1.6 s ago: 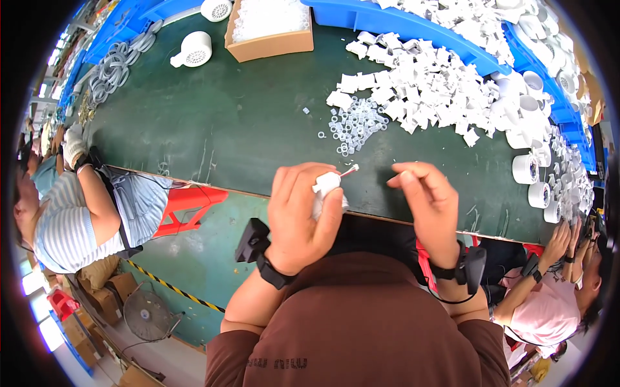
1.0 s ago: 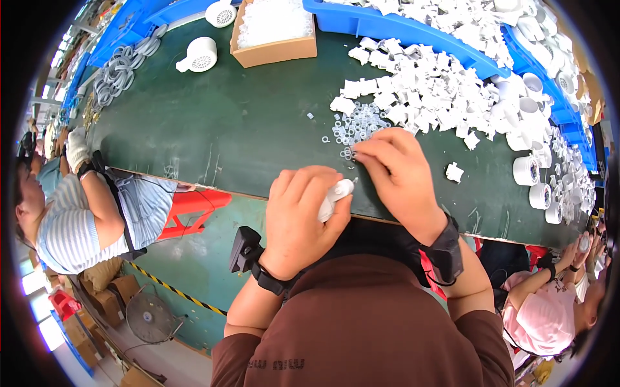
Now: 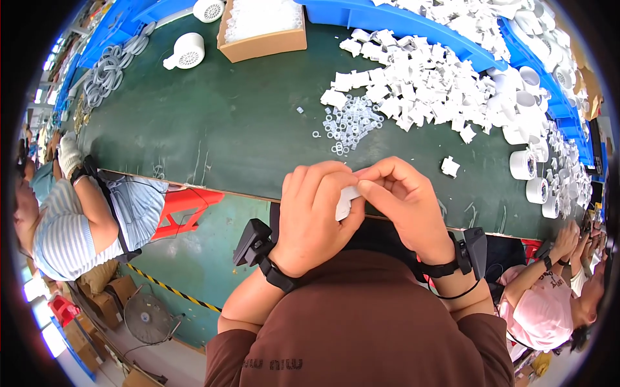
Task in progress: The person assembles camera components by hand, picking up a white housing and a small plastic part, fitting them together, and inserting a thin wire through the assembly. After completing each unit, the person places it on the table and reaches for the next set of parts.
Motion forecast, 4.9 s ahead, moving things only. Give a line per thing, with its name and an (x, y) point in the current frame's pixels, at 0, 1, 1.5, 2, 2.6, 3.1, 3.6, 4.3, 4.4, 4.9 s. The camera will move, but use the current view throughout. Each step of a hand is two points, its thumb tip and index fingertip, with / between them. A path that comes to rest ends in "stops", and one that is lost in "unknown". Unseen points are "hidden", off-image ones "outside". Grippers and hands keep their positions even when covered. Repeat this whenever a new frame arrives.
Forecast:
white camera housing with wire: (346, 202) (180, 43) stops
white camera housing with wire: (523, 164) (519, 167) (470, 182) (358, 199) (368, 199) (362, 202) (367, 214) (355, 192) (356, 192) (362, 195)
small white plastic cover: (449, 167) (449, 167) (449, 167) (449, 167) (449, 167) (444, 165) (382, 179) (365, 184) (364, 185) (367, 190)
left hand: (351, 197)/(352, 182) (276, 160)/(257, 130) (366, 210)/(369, 181) (361, 201)/(364, 172) (366, 196)/(368, 185) (355, 188)/(357, 180) (369, 200)/(371, 195) (350, 190)/(356, 166) (354, 195)/(358, 168) (361, 199)/(365, 176)
right hand: (365, 189)/(360, 181) (510, 170)/(530, 163) (450, 202)/(494, 168) (383, 202)/(377, 171) (373, 198)/(374, 188) (451, 179)/(449, 158) (383, 192)/(378, 162) (362, 204)/(364, 174) (357, 204)/(364, 176) (357, 207)/(370, 185)

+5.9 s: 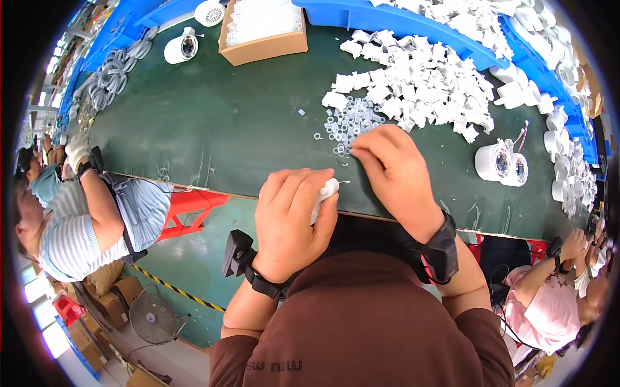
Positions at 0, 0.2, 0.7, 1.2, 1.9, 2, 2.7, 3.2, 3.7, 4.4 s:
white camera housing with wire: (325, 198) (330, 197) (352, 199) (355, 202) (348, 206) (347, 206) (148, 73) stops
white camera housing with wire: (493, 162) (493, 162) (493, 162) (493, 162) (493, 162) (493, 162) (494, 162) (388, 190) (362, 199) (361, 207)
small white plastic cover: (330, 187) (336, 187) (360, 189) (360, 195) (356, 195) (355, 194) hidden hidden hidden hidden
small translucent ring: hidden hidden (352, 155) (365, 193) (364, 191) (363, 190) hidden hidden hidden hidden
left hand: (323, 195)/(329, 174) (334, 194)/(339, 172) (352, 199)/(360, 175) (355, 201)/(356, 180) (356, 199)/(354, 189) (355, 199)/(352, 191) (256, 151)/(222, 117) (387, 214)/(382, 165) (359, 198)/(368, 179) (366, 194)/(364, 189)
right hand: (363, 153)/(361, 148) (362, 151)/(363, 148) (363, 155)/(362, 147) (377, 196)/(370, 186) (374, 189)/(365, 180) (372, 190)/(362, 181) (476, 169)/(511, 144) (393, 216)/(401, 177) (387, 200)/(382, 191) (413, 156)/(405, 141)

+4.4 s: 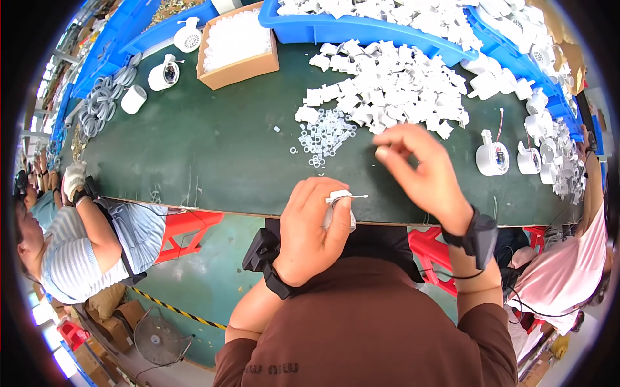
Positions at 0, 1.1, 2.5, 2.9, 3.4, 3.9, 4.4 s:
white camera housing with wire: (339, 213) (334, 212) (315, 207) (318, 205) (296, 210) (306, 209) (320, 206)
small white plastic cover: hidden (435, 116) (335, 196) (330, 195) (310, 198) (325, 194) (339, 199)
small translucent ring: hidden hidden hidden hidden hidden (340, 161) (343, 194)
left hand: (343, 199)/(342, 195) (340, 199)/(342, 197) (322, 207)/(323, 175) (331, 211)/(329, 184) (308, 207)/(306, 189) (324, 202)/(322, 185) (336, 206)/(333, 187)
right hand: (387, 158)/(377, 145) (433, 117)/(430, 107) (334, 214)/(333, 184) (338, 212)/(334, 186) (341, 186)/(334, 177) (345, 169)/(344, 161) (351, 198)/(346, 189)

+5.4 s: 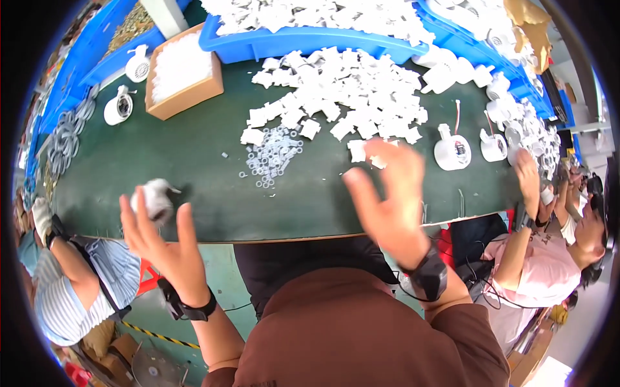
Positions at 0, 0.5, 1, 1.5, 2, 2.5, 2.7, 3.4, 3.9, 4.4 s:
white camera housing with wire: (154, 200) (84, 158) stops
white camera housing with wire: (452, 152) (412, 168) (285, 227) (290, 233) (292, 233) (296, 238) (291, 241) (276, 226) (272, 226) (261, 232)
small white plastic cover: (357, 151) (357, 151) (357, 151) (357, 151) (358, 149) (315, 201) (306, 200) (284, 215) (275, 218) (261, 220)
left hand: (183, 210)/(149, 195) (271, 225)/(269, 205) (295, 229)/(284, 198) (288, 225)/(287, 212) (294, 216)/(294, 213) (299, 223)/(298, 214) (297, 228)/(297, 218) (273, 225)/(275, 198) (272, 229)/(272, 205) (268, 226)/(267, 208)
right hand: (358, 178)/(371, 152) (398, 185)/(420, 148) (315, 240)/(300, 202) (305, 219)/(300, 211) (358, 155)/(365, 141) (326, 202)/(314, 180) (315, 206)/(300, 184) (292, 232)/(281, 201) (285, 233)/(279, 205) (280, 224)/(270, 203)

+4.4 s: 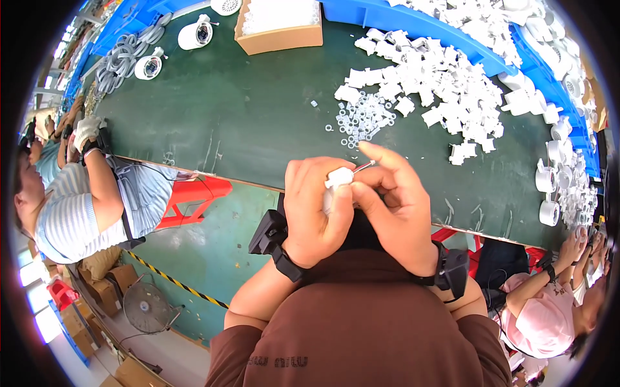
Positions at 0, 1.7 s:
white camera housing with wire: (335, 191) (358, 200)
small white plastic cover: (341, 177) (367, 187)
left hand: (344, 186)/(347, 168) (362, 194)/(369, 174)
right hand: (356, 188)/(354, 163) (383, 195)/(377, 186)

